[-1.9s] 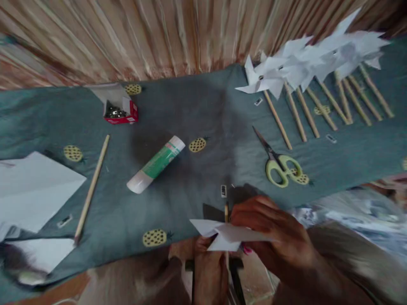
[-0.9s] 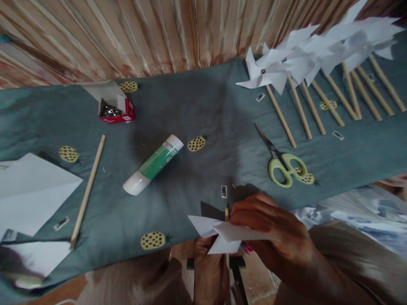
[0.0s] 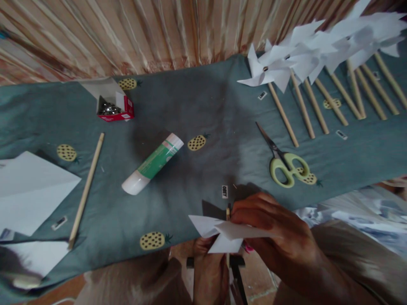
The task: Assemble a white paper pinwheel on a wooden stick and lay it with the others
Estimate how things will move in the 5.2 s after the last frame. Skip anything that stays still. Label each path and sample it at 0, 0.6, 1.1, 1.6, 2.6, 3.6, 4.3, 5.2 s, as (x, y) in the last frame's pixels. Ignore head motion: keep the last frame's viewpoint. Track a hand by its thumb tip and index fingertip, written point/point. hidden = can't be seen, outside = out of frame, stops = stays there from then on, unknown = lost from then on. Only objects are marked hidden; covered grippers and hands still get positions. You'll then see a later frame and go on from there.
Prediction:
white paper pinwheel on a wooden stick: (226, 235) (227, 226) (224, 221) (222, 220) (224, 226) (222, 224) (220, 226) (234, 260)
left hand: (233, 235)/(229, 236) (235, 241)/(227, 232) (237, 252)/(227, 234) (231, 242)/(228, 243) (237, 262)/(229, 247) (234, 258)/(229, 245) (232, 257)/(229, 245) outside/(235, 275)
right hand: (244, 230)/(233, 228) (233, 217)/(224, 214) (227, 217)/(222, 213) (226, 219)/(222, 211) (229, 218)/(228, 214) (227, 216)/(227, 214) unknown

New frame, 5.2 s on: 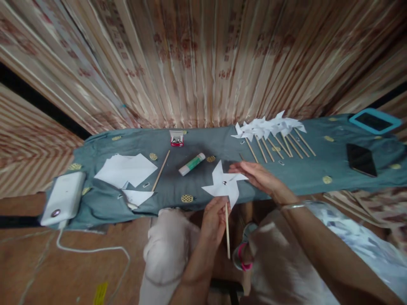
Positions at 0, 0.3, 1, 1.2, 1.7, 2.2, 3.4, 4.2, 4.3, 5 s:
white paper pinwheel on a wooden stick: (225, 186) (227, 162) (229, 147) (231, 144) (242, 153) (244, 153) (241, 151) (239, 149) (237, 148) (246, 153)
left hand: (229, 198)/(225, 198) (232, 172)/(227, 176) (231, 158)/(228, 159) (231, 162)/(229, 162) (237, 171)/(235, 170) (240, 171)/(238, 171) (238, 168)/(235, 167) (236, 166)/(232, 165) (235, 165)/(231, 164) (239, 171)/(236, 170)
right hand: (238, 164)/(230, 169) (243, 162)/(232, 168) (226, 175)/(226, 181) (227, 171)/(226, 176) (270, 145)/(259, 146) (260, 151)/(257, 153) (254, 155)/(250, 157) (248, 157)/(242, 163) (253, 155)/(248, 163) (260, 150)/(257, 152)

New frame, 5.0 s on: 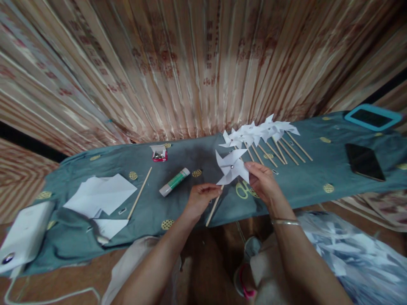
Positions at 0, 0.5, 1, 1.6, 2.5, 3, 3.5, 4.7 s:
right hand: (246, 165)/(244, 166) (240, 169)/(239, 170) (234, 171)/(235, 173) (231, 174)/(230, 173) (241, 168)/(241, 169) (236, 170)/(238, 172) (232, 172)/(235, 177) (243, 167)/(241, 168)

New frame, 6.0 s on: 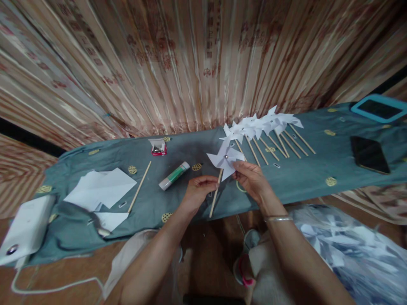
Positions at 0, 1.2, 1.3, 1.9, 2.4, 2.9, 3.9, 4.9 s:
white paper pinwheel on a wooden stick: (225, 161) (229, 163) (229, 163) (227, 161) (226, 161) (225, 159) (222, 157) (233, 165)
right hand: (233, 165)/(233, 167) (244, 157)/(241, 160) (243, 158)/(241, 161) (239, 160)/(237, 163) (237, 162)/(235, 162) (235, 163)/(232, 162) (249, 156)/(246, 165) (247, 155)/(245, 157)

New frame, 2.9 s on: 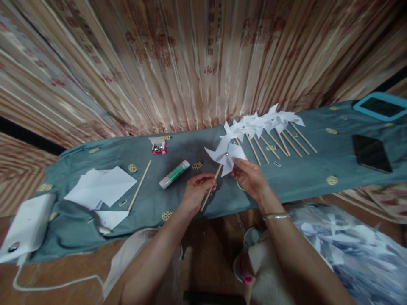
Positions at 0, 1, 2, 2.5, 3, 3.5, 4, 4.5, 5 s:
white paper pinwheel on a wooden stick: (226, 158) (222, 156) (234, 164) (223, 158) (213, 150) (209, 154) (223, 152) (224, 157) (226, 159)
left hand: (218, 181)/(217, 178) (216, 179)/(214, 176) (223, 186)/(222, 184) (217, 183)/(216, 180) (210, 183)/(210, 177) (205, 185)/(204, 179) (217, 181)/(216, 177) (218, 182)/(216, 180) (220, 183)/(217, 180)
right hand: (235, 161)/(233, 161) (249, 154)/(246, 164) (248, 153)/(246, 156) (242, 156)/(238, 156) (222, 176)/(216, 174) (248, 140)/(244, 140) (244, 153)/(238, 156) (235, 155)/(236, 155) (228, 156)/(233, 150)

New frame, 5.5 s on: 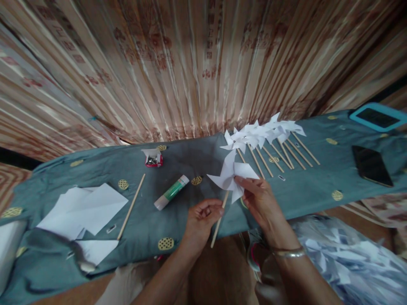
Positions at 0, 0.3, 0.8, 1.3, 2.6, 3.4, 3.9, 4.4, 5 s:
white paper pinwheel on a wooden stick: (232, 180) (232, 180) (233, 182) (230, 178) (223, 174) stops
left hand: (227, 209)/(223, 205) (226, 209)/(223, 206) (227, 210)/(223, 206) (223, 208)/(218, 202) (218, 204)/(215, 198) stops
right hand: (235, 178)/(238, 173) (251, 169)/(248, 165) (251, 173)/(253, 172) (246, 176)/(248, 176) (233, 181)/(235, 183) (228, 185)/(230, 186) (226, 186)/(228, 188) stops

